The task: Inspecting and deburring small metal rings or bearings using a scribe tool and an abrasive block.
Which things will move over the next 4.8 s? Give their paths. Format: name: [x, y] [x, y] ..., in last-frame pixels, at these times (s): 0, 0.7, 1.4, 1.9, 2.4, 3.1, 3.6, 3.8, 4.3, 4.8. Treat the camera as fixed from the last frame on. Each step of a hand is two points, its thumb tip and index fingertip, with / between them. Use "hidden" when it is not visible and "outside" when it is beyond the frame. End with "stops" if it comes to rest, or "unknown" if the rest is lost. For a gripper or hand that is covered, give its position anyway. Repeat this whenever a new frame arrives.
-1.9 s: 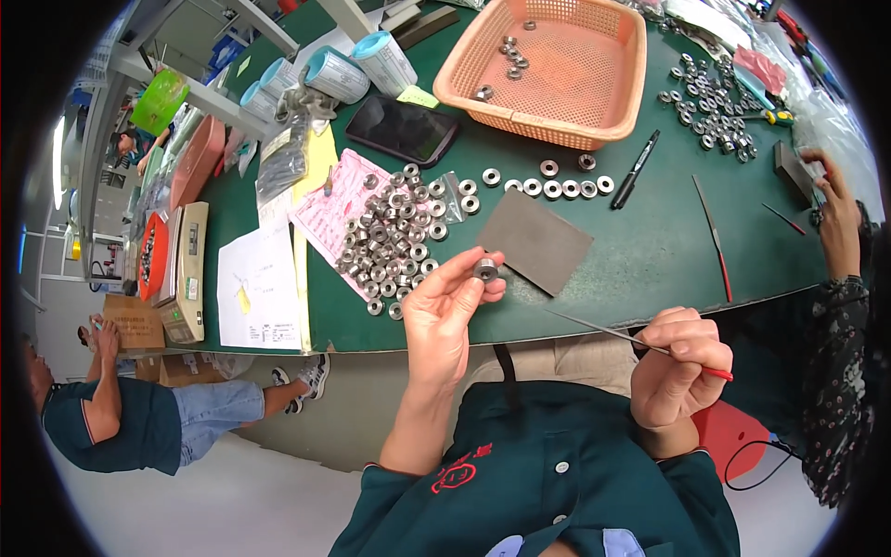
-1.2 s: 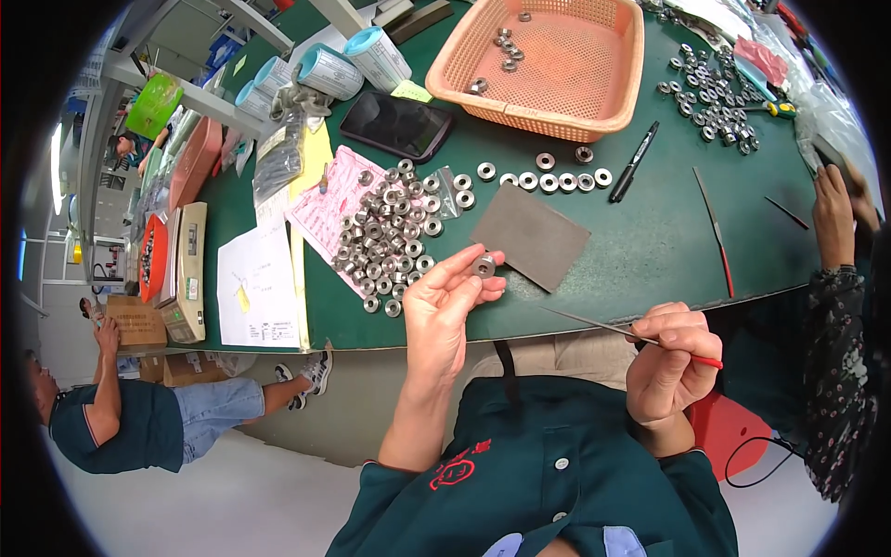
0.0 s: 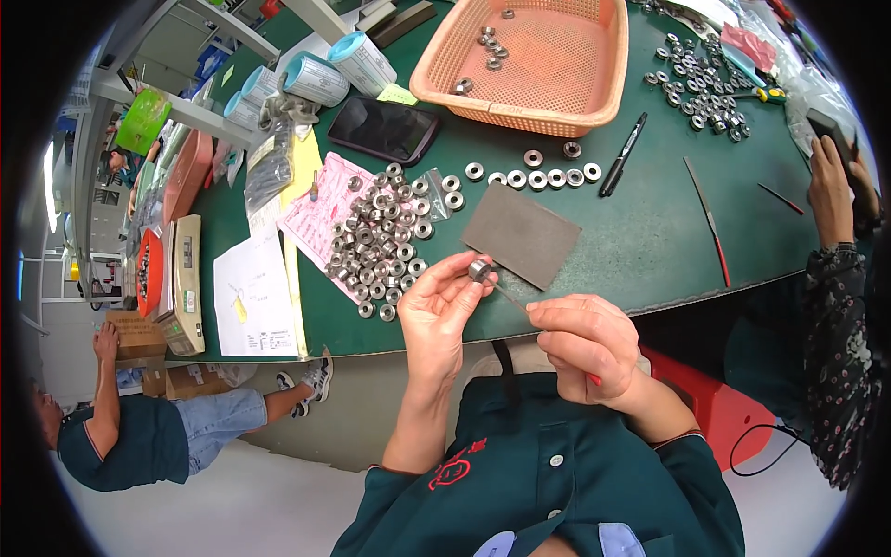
thin needle file with red handle: [540, 324] [541, 325] [600, 295] [607, 296] [660, 318] [695, 335] [714, 337] [714, 326] [703, 324] [664, 322]
small steel ring: [479, 270] [476, 270] [474, 266] [477, 272] [499, 143] hidden hidden hidden hidden hidden
small steel ring: [575, 177] [575, 177] [575, 177] [575, 177] [575, 177] [573, 181] [576, 190] [581, 248] [576, 248] [528, 249]
left hand: [474, 284]/[467, 253] [473, 284]/[461, 245] [461, 275]/[470, 250] [467, 276]/[474, 254] [506, 151]/[510, 121] [570, 189]/[556, 176] [583, 200]/[585, 181] [574, 244]/[589, 230] [565, 241]/[585, 230] [510, 246]/[531, 227]
right hand: [531, 350]/[539, 335] [540, 351]/[544, 338] [642, 312]/[633, 299] [650, 314]/[645, 302] [683, 333]/[679, 323] [718, 349]/[709, 340] [733, 350]/[727, 340] [741, 348]/[732, 334] [726, 346]/[721, 334] [662, 341]/[677, 336]

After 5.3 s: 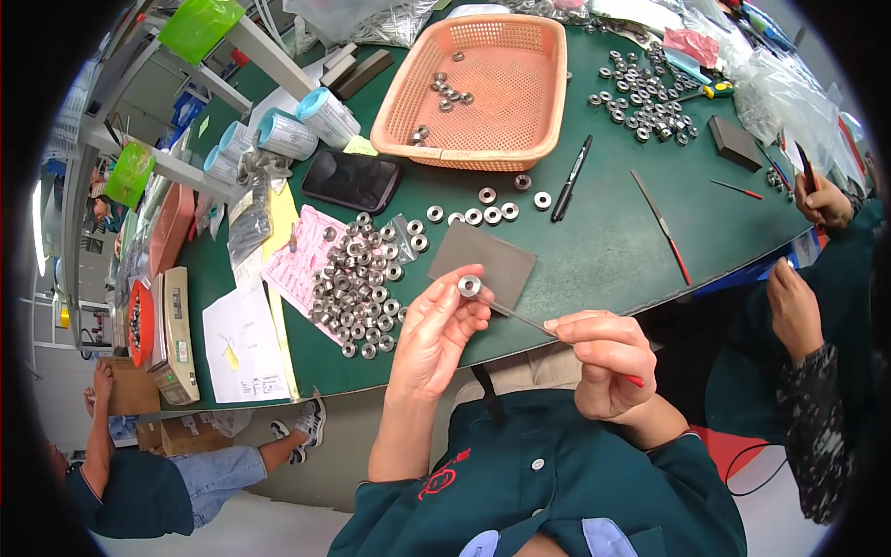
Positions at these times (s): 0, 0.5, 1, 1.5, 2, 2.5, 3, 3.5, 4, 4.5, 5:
thin needle file with red handle: [560, 338] [631, 332] [545, 282] [567, 298] [564, 281] [635, 268] [634, 278] [638, 271] [657, 293] [683, 305] [671, 294]
gray abrasive sponge block: [483, 266] [483, 266] [484, 264] [478, 272] [500, 268] [575, 221] [592, 227] [603, 219] [627, 235] [654, 251] [643, 242]
small steel ring: [469, 285] [455, 287] [432, 276] [425, 267] [415, 257] [494, 246] [527, 239] [549, 238] [567, 250] [580, 257] [591, 266]
left hand: [450, 285]/[474, 270] [444, 289]/[458, 266] [425, 286]/[425, 260] [433, 274]/[436, 252] [387, 261]/[406, 232] [477, 248]/[484, 226] [523, 245]/[515, 223] [547, 244]/[540, 224] [567, 261]/[561, 239] [581, 268]/[572, 245] [591, 276]/[586, 256]
right hand: [581, 353]/[574, 343] [609, 329]/[615, 312] [491, 320]/[499, 238] [497, 330]/[496, 249] [513, 315]/[506, 253] [576, 288]/[599, 203] [579, 285]/[610, 217] [587, 277]/[618, 209] [609, 288]/[644, 225] [630, 302]/[667, 243] [621, 290]/[658, 230]

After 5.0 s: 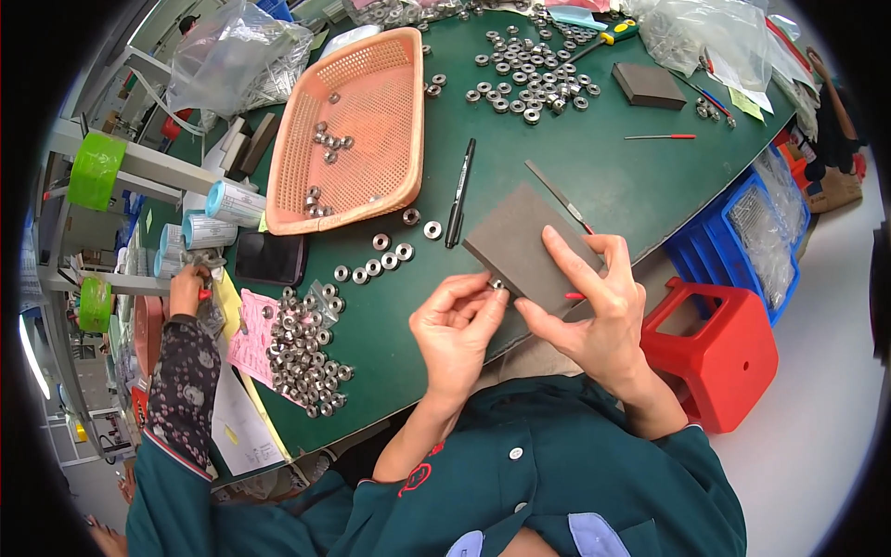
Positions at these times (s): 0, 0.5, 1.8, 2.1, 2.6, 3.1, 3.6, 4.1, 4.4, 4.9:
thin needle file with red handle: [583, 295] [575, 254] [556, 288] [554, 268] [541, 281] [544, 282] [570, 271] [555, 286] [502, 286] [475, 302]
gray abrasive sponge block: [533, 251] [512, 214] [503, 247] [501, 231] [506, 225] stops
small steel ring: [497, 283] [469, 286] [475, 283] [481, 298] [477, 286] [492, 294] [470, 286] [460, 285] [469, 292] [459, 297]
left hand: [495, 296]/[485, 277] [467, 299]/[454, 276] [472, 293]/[462, 277] [476, 309]/[463, 287] [475, 304]/[465, 275] [490, 311]/[482, 281] [457, 296]/[459, 270] [441, 291]/[454, 269] [447, 296]/[466, 286] [435, 293]/[455, 288]
right hand: [528, 304]/[549, 231] [514, 267]/[536, 194] [501, 300]/[517, 227] [499, 284]/[516, 214] [498, 291]/[494, 281] [506, 291]/[512, 290] [577, 245]/[551, 269] [601, 289]/[570, 284] [511, 279]/[506, 283] [484, 317]/[475, 301]

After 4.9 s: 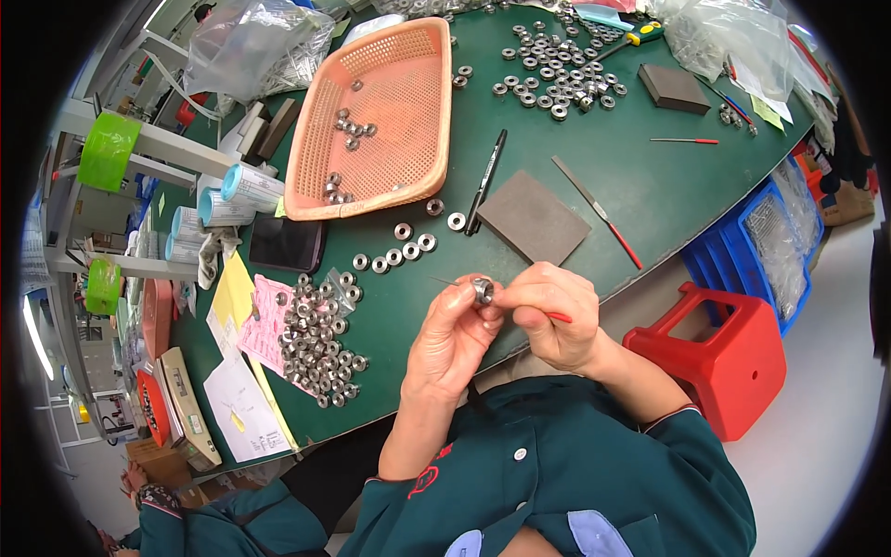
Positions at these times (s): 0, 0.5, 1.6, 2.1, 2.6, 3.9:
thin needle file with red handle: [501, 298] [522, 299] [540, 284] [498, 285] [515, 275] [497, 283]
small steel ring: [482, 291] [470, 294] [449, 282] [469, 293] [459, 293] [456, 293]
left hand: [458, 287]/[478, 282] [444, 288]/[466, 286] [414, 276]/[447, 276] [433, 279]/[461, 299] [431, 278]/[447, 302] [424, 284]/[449, 296]
right hand: [511, 314]/[500, 297] [534, 313]/[526, 296] [580, 283]/[557, 283] [508, 287]/[507, 280] [536, 266]/[521, 261] [525, 275]/[514, 271]

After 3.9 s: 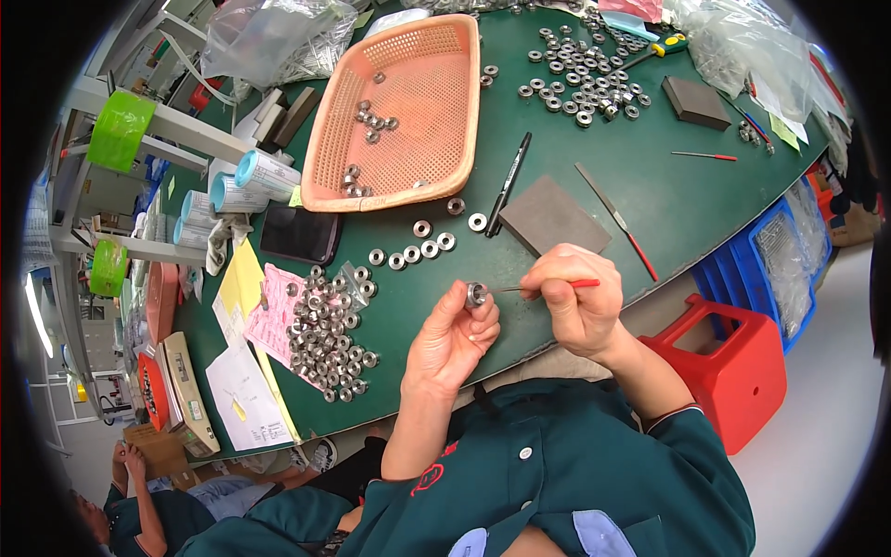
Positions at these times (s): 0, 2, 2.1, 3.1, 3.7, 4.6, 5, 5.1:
thin needle file with red handle: [522, 288] [529, 303] [535, 302] [608, 270] [609, 261] [538, 239] [476, 271] [479, 275]
small steel ring: [476, 294] [466, 301] [467, 302] [426, 305] [418, 260] [399, 258] [402, 265] [411, 264]
left hand: [444, 283]/[468, 297] [441, 299]/[462, 291] [442, 301]/[464, 293] [448, 310]/[429, 299] [396, 268]/[411, 250] [386, 269]/[397, 245] [394, 268]/[407, 245] [396, 266]/[413, 242]
right hand: [552, 283]/[539, 277] [564, 308]/[548, 294] [562, 306]/[547, 294] [670, 275]/[631, 266] [689, 265]/[643, 250] [629, 212]/[570, 212] [558, 285]/[507, 261] [553, 297]/[507, 267]

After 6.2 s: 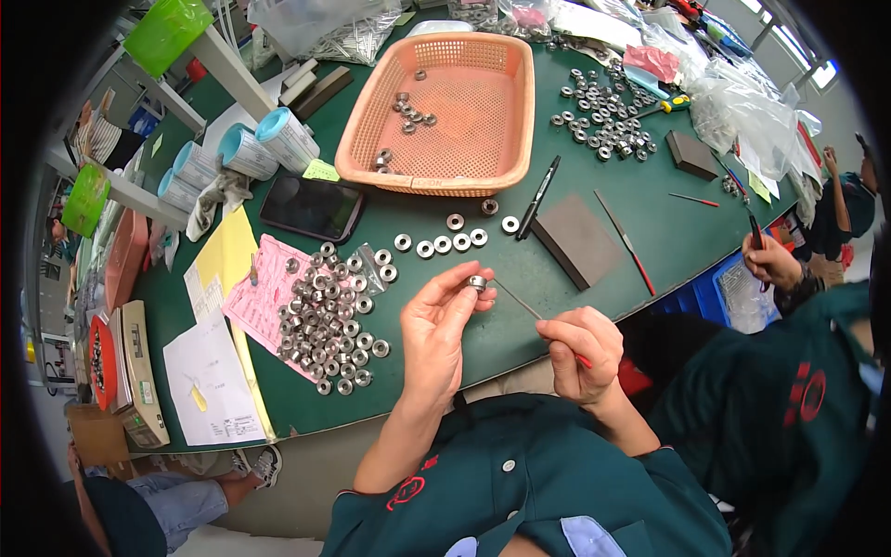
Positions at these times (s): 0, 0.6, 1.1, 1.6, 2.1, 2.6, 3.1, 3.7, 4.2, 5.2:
thin needle file with red handle: [543, 322] [524, 318] [495, 271] stops
small steel ring: [476, 284] [472, 290] [498, 300] [511, 312] [511, 314] [507, 309] [502, 322] [496, 312] [464, 252] hidden
left hand: [467, 290]/[474, 264] [465, 300]/[467, 274] [491, 315]/[490, 287] [504, 329]/[506, 301] [505, 331]/[506, 300] [492, 316]/[497, 289] [491, 328]/[491, 301] [493, 323]/[483, 274] [453, 261]/[450, 245] [490, 238]/[489, 217]
right hand: [542, 340]/[539, 328] [526, 332]/[514, 316] [512, 309]/[514, 290] [517, 318]/[515, 309] [522, 313]/[516, 312] [526, 306]/[526, 302] [515, 319]/[518, 310] [519, 315]/[514, 309] [569, 322]/[565, 313] [584, 308]/[582, 299]

